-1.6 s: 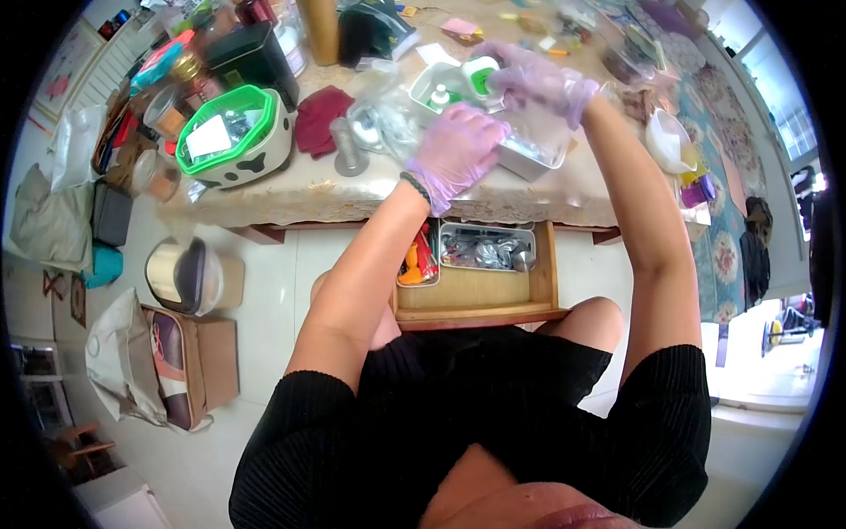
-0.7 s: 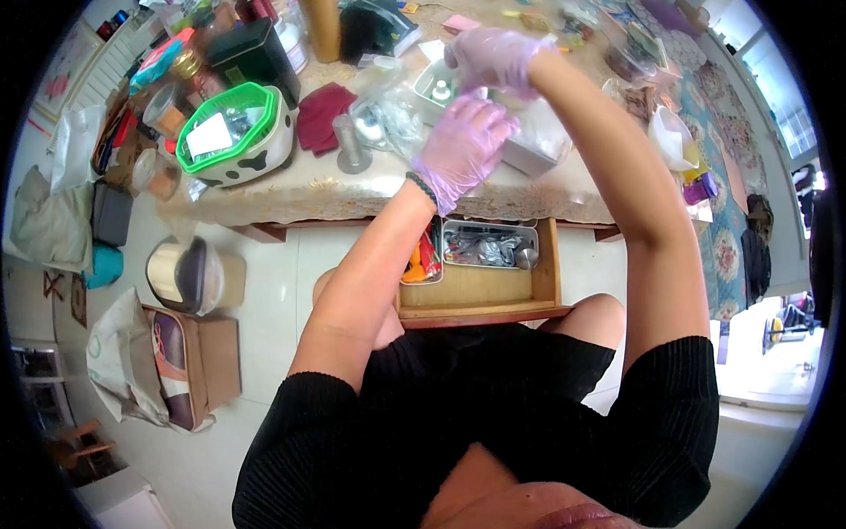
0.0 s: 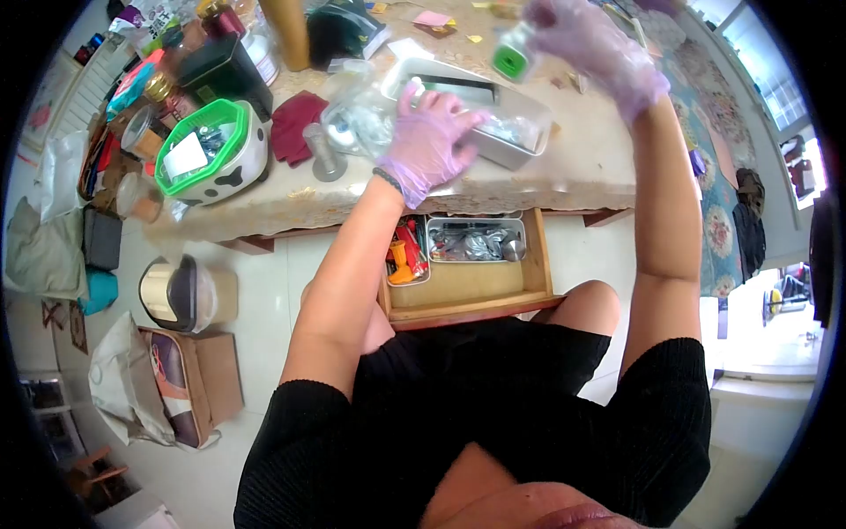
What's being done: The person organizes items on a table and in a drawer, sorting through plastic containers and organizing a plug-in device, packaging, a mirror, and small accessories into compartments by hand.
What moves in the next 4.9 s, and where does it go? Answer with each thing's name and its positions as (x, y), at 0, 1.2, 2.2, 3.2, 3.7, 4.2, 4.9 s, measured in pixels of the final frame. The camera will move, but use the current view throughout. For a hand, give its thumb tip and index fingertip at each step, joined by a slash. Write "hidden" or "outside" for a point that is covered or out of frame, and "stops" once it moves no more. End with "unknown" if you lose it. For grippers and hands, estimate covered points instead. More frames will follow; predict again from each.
green and white plug-in device: (512, 56) (554, 123) (529, 126) stops
left hand: (469, 151)/(479, 123) (487, 154)/(494, 132) (483, 148)/(484, 107) (452, 251)/(452, 245) (445, 255)/(451, 233) (463, 253)/(445, 249) unknown
right hand: (525, 39)/(531, 19) (530, 92)/(538, 83) (517, 113)/(500, 84) (504, 224)/(497, 221) (497, 226)/(493, 224) (508, 236)/(509, 232) unknown

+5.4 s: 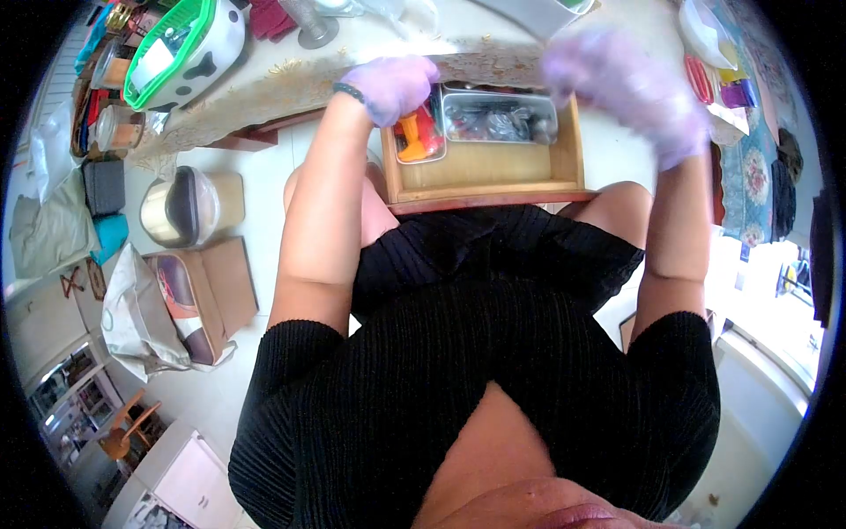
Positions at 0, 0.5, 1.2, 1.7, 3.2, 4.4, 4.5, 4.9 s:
clear packaging with dark contents: hidden hidden (603, 74) (651, 38) (640, 48) (665, 50) (668, 49) (671, 56)
left hand: (420, 88)/(430, 82) (442, 95)/(455, 93) outside outside outside outside outside outside
right hand: (560, 60)/(561, 63) (504, 106)/(504, 109) (620, 114)/(628, 109) (650, 63)/(660, 61) (637, 63)/(645, 62) (665, 65)/(671, 56) (669, 66)/(675, 60) (669, 67)/(675, 62)

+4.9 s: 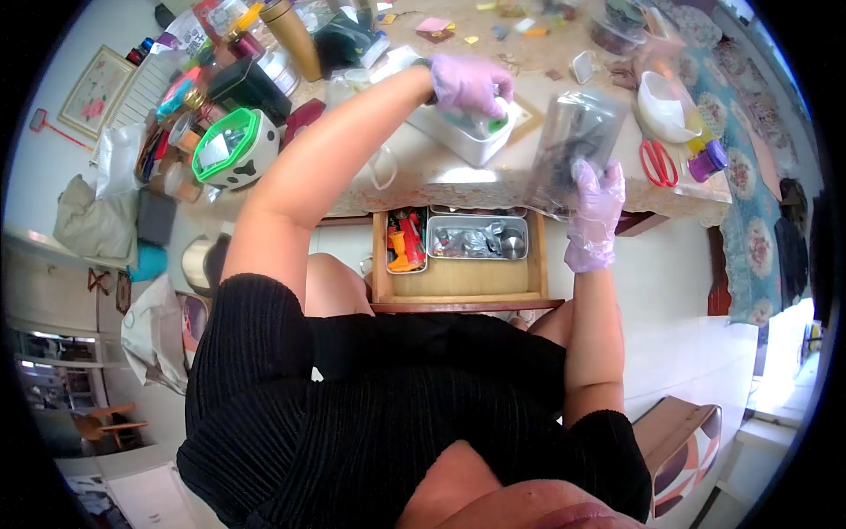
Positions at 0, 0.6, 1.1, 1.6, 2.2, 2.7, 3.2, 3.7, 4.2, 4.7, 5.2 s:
green and white plug-in device: (496, 123) hidden hidden (400, 177) (401, 167) (412, 160) (414, 158) (410, 159) (408, 161) (407, 166) (415, 164)
small green bottle with white cap: hidden hidden (407, 88) (407, 88) (396, 85) (387, 42) (521, 93) hidden hidden hidden hidden
long white plastic tray: (460, 126) (460, 126) (460, 126) (460, 126) (460, 126) (460, 126) (460, 126) (460, 126) (447, 104) (450, 106) (453, 112)
clear packaging with dark contents: (576, 151) (573, 139) (586, 146) (406, 66) (433, 95) (424, 95) (424, 95) (418, 97) (419, 94) (426, 101) (425, 105)
clear bag of sponge brushes: (450, 105) (444, 104) (441, 50) (466, 180) (469, 167) (471, 163) (473, 163) (470, 155) (469, 160) (471, 175) (470, 183)
left hand: (504, 122)/(501, 98) (411, 72)/(405, 76) (376, 52)/(385, 44) (412, 197)/(424, 185) (410, 174)/(412, 160) (421, 165)/(420, 152) (422, 164)/(422, 149) (418, 161)/(422, 145) (415, 163)/(418, 147) (415, 163)/(418, 149) (419, 160)/(426, 149)
right hand: (579, 162)/(589, 155) (579, 147)/(588, 138) (589, 153)/(599, 144) (436, 58)/(437, 42) (400, 76)/(398, 71) (405, 26)/(414, 18) (505, 61)/(516, 53) (426, 118)/(420, 89) (441, 102)/(433, 89) (445, 119)/(436, 98) (427, 101)/(435, 91)

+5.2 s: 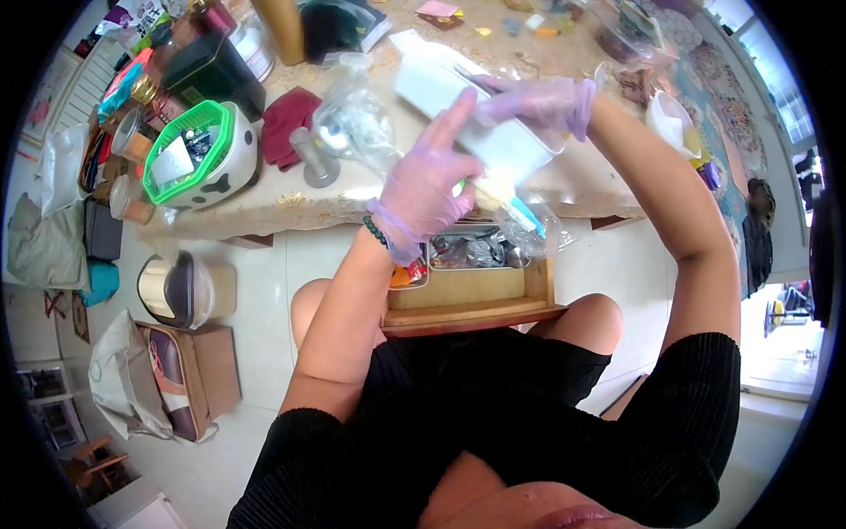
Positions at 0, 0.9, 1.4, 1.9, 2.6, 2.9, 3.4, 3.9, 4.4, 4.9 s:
green and white plug-in device: (459, 188) (437, 198) (439, 196) (443, 197) (448, 205) (448, 209) (443, 205) (444, 205) hidden hidden
long white plastic tray: (476, 116) (460, 120) (459, 126) (459, 123) (458, 115) stops
clear packaging with dark contents: (466, 113) (459, 120) (459, 114) (463, 110) (455, 111) (431, 117) (446, 112) stops
clear bag of sponge brushes: (513, 209) (493, 227) (494, 223) (498, 220) (498, 226) (500, 229) (496, 224) stops
left hand: (465, 183)/(476, 172) (444, 198)/(452, 186) (444, 197)/(452, 186) (448, 197)/(455, 184) (455, 202)/(462, 189) (455, 205)/(462, 191) (452, 202)/(460, 187) stops
right hand: (479, 111)/(465, 93) (487, 137)/(456, 94) (500, 143)/(485, 116) (509, 112)/(502, 93) (478, 139)/(454, 127) (459, 141)/(441, 129) (472, 136)/(441, 133) (478, 137)/(432, 101) (459, 123)/(436, 84) (460, 113)/(452, 98)

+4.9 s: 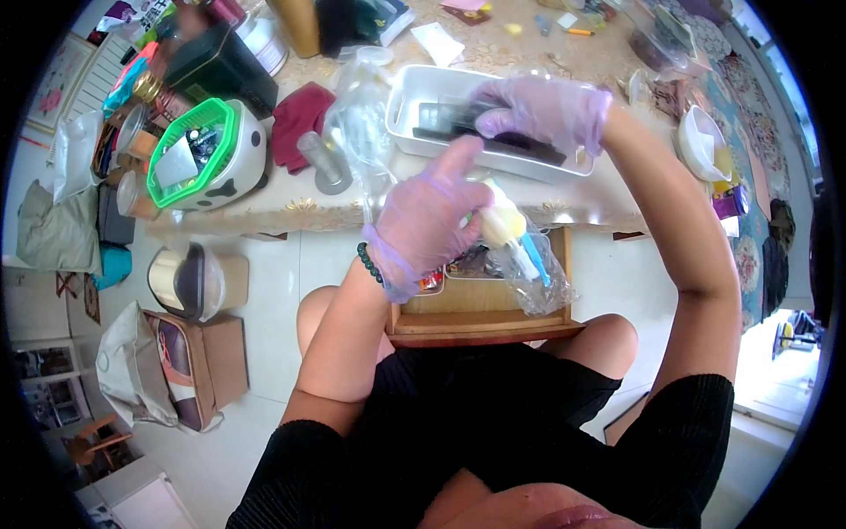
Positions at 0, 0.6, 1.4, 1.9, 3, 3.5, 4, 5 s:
long white plastic tray: (489, 123) (489, 128) (491, 125) (481, 112) (486, 109) (486, 105) (483, 108) (214, 272)
clear packaging with dark contents: (476, 122) (493, 114) (492, 111) (482, 100) (496, 51) hidden hidden hidden
clear bag of sponge brushes: (520, 243) (521, 244) (524, 240) (526, 237) (525, 231) (526, 229) (526, 231) (459, 195)
long flat dark strip: (489, 143) (486, 134) (495, 130) (477, 119) (490, 111) (489, 102) (468, 102) hidden
left hand: (472, 214)/(482, 201) (470, 212)/(483, 200) (474, 212)/(487, 199) (473, 207)/(481, 197) (471, 202)/(482, 192) (471, 203)/(482, 194) (473, 203)/(481, 189) (424, 232)/(436, 187)
right hand: (486, 122)/(478, 103) (515, 125)/(497, 101) (531, 107)/(499, 93) (519, 107)/(511, 98) (520, 54)/(508, 18) (513, 105)/(508, 96) (484, 130)/(479, 113) (540, 192)/(520, 160)

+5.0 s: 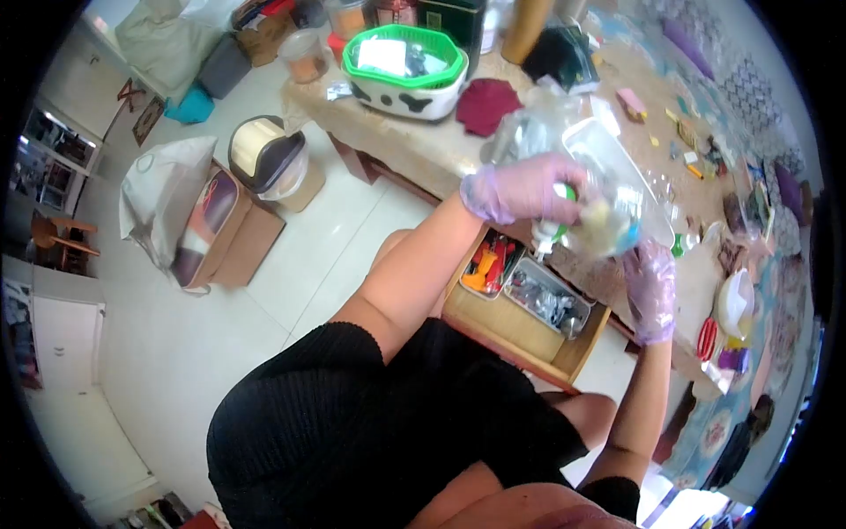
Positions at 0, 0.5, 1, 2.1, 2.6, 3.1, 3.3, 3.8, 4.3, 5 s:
green and white plug-in device: (555, 218) (533, 196) hidden (311, 153) (335, 156) (283, 189) (296, 199) (284, 178) (295, 149) (309, 152)
clear bag of sponge brushes: (605, 218) (568, 217) (281, 191) (248, 173) (264, 173) (221, 184) (227, 188) (225, 174) (235, 166) (243, 171)
small rectangular mirror: (382, 56) (382, 56) (382, 56) (444, 50) (452, 20) (646, 156) (616, 205) hidden hidden hidden
left hand: (574, 227)/(592, 206) (542, 156)/(558, 149) (330, 165)/(335, 150) (262, 166)/(256, 164) (278, 171)/(272, 165) (232, 175)/(235, 176) (239, 180)/(240, 180) (236, 174)/(241, 176) (244, 165)/(247, 157) (257, 169)/(252, 164)
right hand: (629, 256)/(630, 228) (608, 257)/(614, 242) (429, 46)/(420, 22) (437, 40)/(426, 13) (467, 10)/(471, 7) (666, 155)/(668, 152) (645, 207)/(647, 193) (444, 51)/(440, 41) (425, 71)/(417, 54) (421, 31)/(427, 32)

